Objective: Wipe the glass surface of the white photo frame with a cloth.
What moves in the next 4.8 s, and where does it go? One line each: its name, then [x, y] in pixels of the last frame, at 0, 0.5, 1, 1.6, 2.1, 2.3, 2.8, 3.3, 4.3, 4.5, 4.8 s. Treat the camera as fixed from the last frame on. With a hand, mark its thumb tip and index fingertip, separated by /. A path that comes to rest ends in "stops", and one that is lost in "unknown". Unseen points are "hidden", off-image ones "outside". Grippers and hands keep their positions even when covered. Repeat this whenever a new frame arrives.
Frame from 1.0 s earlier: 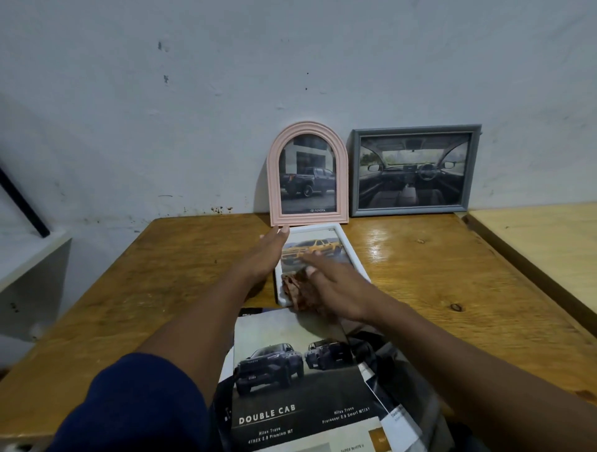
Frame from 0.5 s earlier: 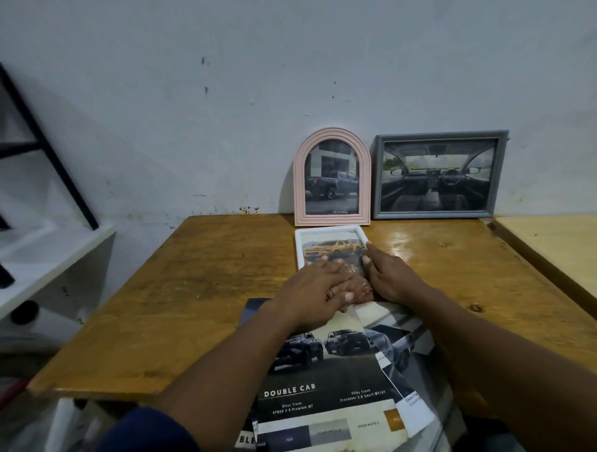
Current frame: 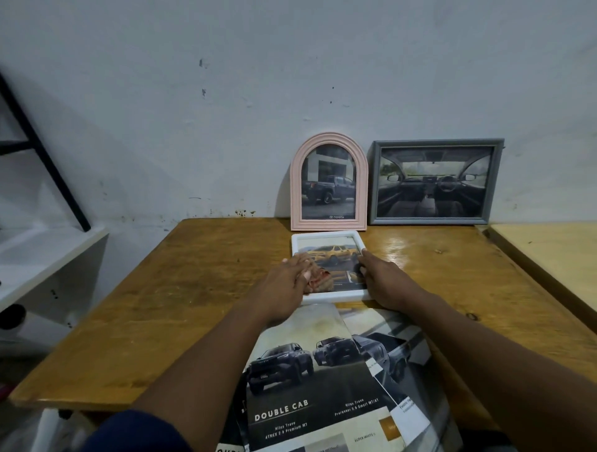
reddish-brown patterned cloth: [314, 277] [317, 250] [294, 246] [336, 240] [351, 255] [359, 266] [353, 266] [415, 277] [492, 354] [492, 354] hidden
left hand: [308, 272]/[307, 257] [312, 244]/[308, 233] [290, 249]/[275, 228] [311, 254]/[303, 238] [310, 254]/[302, 240] [311, 251]/[301, 236] [327, 267]/[317, 247] [357, 273]/[345, 250] [356, 263]/[344, 238] [325, 254]/[313, 231] [311, 256]/[295, 244]
right hand: [365, 267]/[357, 266] [362, 269]/[354, 264] [297, 244]/[292, 241] [341, 236]/[354, 237] [364, 253]/[362, 249] [371, 264]/[367, 255] [353, 271]/[364, 253] [430, 278]/[416, 260] [419, 256]/[420, 242] [375, 246]/[377, 233] [349, 253]/[356, 244]

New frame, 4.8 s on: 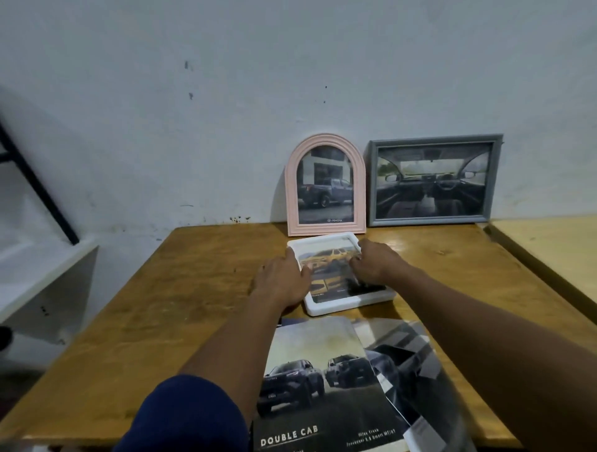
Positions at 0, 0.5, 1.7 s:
white photo frame: [337, 271] [300, 233] [248, 190]
left hand: [309, 263]/[292, 251] [291, 226]/[268, 200] [241, 189]/[213, 162]
right hand: [348, 259]/[356, 249] [323, 217]/[326, 201] [257, 204]/[260, 183]

